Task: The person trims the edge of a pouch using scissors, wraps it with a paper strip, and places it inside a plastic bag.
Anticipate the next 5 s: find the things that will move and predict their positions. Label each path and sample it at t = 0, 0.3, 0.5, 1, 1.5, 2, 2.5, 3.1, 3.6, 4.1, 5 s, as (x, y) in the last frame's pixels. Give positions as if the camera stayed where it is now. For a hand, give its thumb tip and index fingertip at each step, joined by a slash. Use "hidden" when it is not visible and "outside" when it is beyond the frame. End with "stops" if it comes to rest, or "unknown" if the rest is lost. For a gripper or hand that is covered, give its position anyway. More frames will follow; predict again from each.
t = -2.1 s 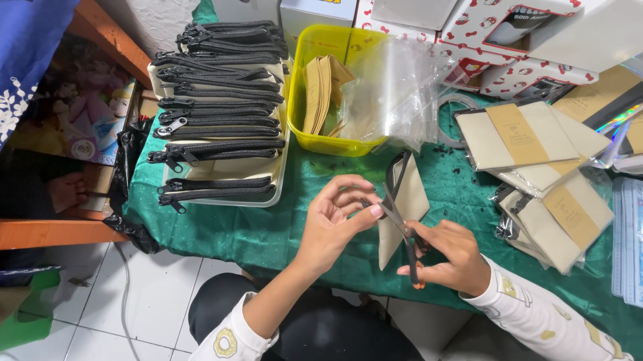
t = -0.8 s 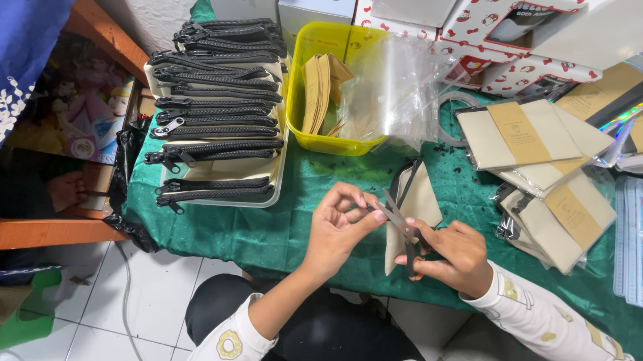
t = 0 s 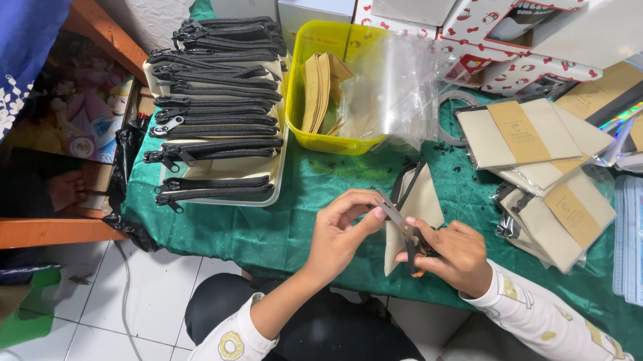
right hand: (403, 250)/(408, 220) (396, 253)/(408, 219) (396, 254)/(407, 220) (400, 252)/(411, 222) (397, 255)/(408, 221) (399, 251)/(409, 220) (396, 254)/(408, 221) (399, 253)/(410, 221) (400, 251)/(410, 222) (395, 264)/(406, 220) (399, 257)/(410, 223)

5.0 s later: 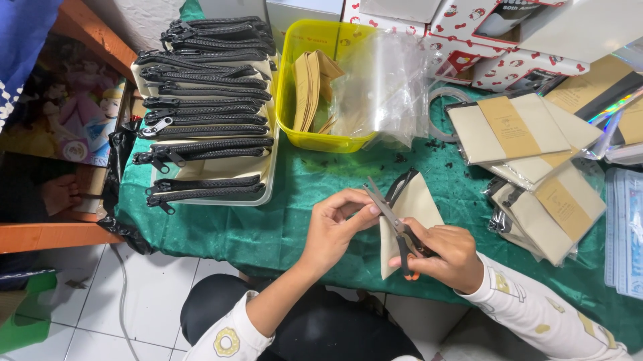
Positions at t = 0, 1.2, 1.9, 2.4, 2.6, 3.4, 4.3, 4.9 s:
scissors with black and orange handles: (398, 226) (398, 224) (397, 222) (419, 196) (422, 201) (402, 215) (419, 201) (416, 205)
cream pouch with black zipper: (411, 214) (411, 213) (409, 214) (402, 227) (398, 225) (401, 211) stops
left hand: (379, 207)/(376, 204) (380, 206)/(377, 204) (377, 205)/(376, 204) (379, 201)/(380, 197) (372, 194)/(373, 189) (373, 200)/(368, 191) (379, 202)/(366, 188) (356, 187)/(367, 186)
right hand: (394, 254)/(404, 220) (393, 252)/(404, 217) (393, 246)/(402, 215) (417, 225)/(406, 203) (414, 233)/(408, 200) (419, 226)/(421, 214) (422, 235)/(412, 221) (418, 237)/(412, 220)

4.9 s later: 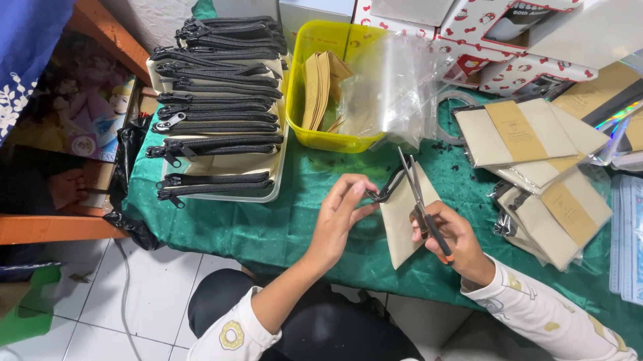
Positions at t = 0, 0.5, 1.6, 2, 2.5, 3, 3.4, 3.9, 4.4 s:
scissors with black and orange handles: (420, 207) (417, 205) (402, 214) (400, 214) (401, 212) (402, 215) stops
cream pouch with black zipper: (404, 213) (405, 211) (406, 197) (406, 194) stops
left hand: (362, 187)/(372, 186) (365, 182)/(375, 169) (374, 196)/(372, 192) (367, 191)/(360, 183) (368, 191)/(358, 184) (374, 197)/(362, 191) (373, 203)/(361, 197) (374, 204)/(361, 201) (377, 205)/(362, 205)
right hand: (422, 238)/(416, 222) (419, 238)/(415, 224) (413, 240)/(422, 220) (411, 238)/(422, 222) (412, 234)/(424, 222) (410, 233)/(425, 221) (410, 240)/(429, 228) (407, 243)/(429, 229) (404, 245)/(428, 232)

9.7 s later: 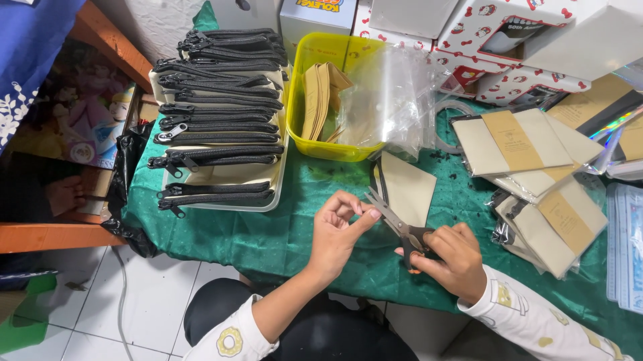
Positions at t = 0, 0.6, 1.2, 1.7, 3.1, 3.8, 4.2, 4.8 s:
left hand: (375, 212)/(358, 215) (374, 212)/(358, 215) (376, 212)/(358, 213) (378, 213)/(359, 213) (375, 212)/(373, 205) (374, 210)/(374, 199) (379, 217)/(381, 206) (377, 216)/(375, 213)

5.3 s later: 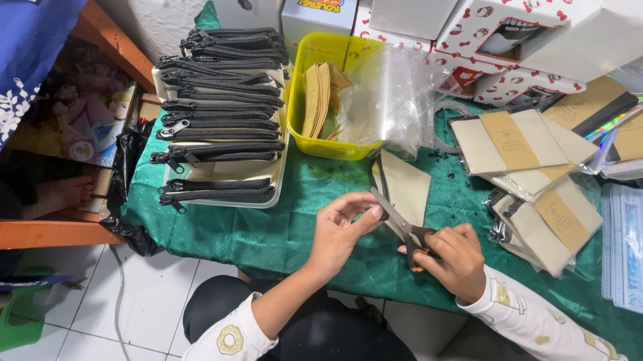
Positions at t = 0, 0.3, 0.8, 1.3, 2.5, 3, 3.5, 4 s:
scissors with black and orange handles: (406, 228) (446, 196) (423, 210) (417, 207) (427, 202) (430, 190) (426, 183) (440, 181)
cream pouch with black zipper: (402, 195) (404, 204) (402, 204) (397, 210) (403, 207) (401, 207) (399, 208) (409, 213)
left hand: (378, 212)/(379, 200) (380, 209)/(381, 197) (390, 223)/(384, 210) (386, 223)/(380, 215) (394, 229)/(386, 204) (395, 232)/(391, 214) (390, 240)/(390, 228) (381, 260)/(393, 266)
right hand: (411, 245)/(428, 248) (433, 220)/(442, 222) (417, 236)/(439, 222) (416, 236)/(430, 220) (423, 230)/(439, 220) (427, 216)/(438, 206) (426, 207)/(435, 195) (438, 206)/(454, 191)

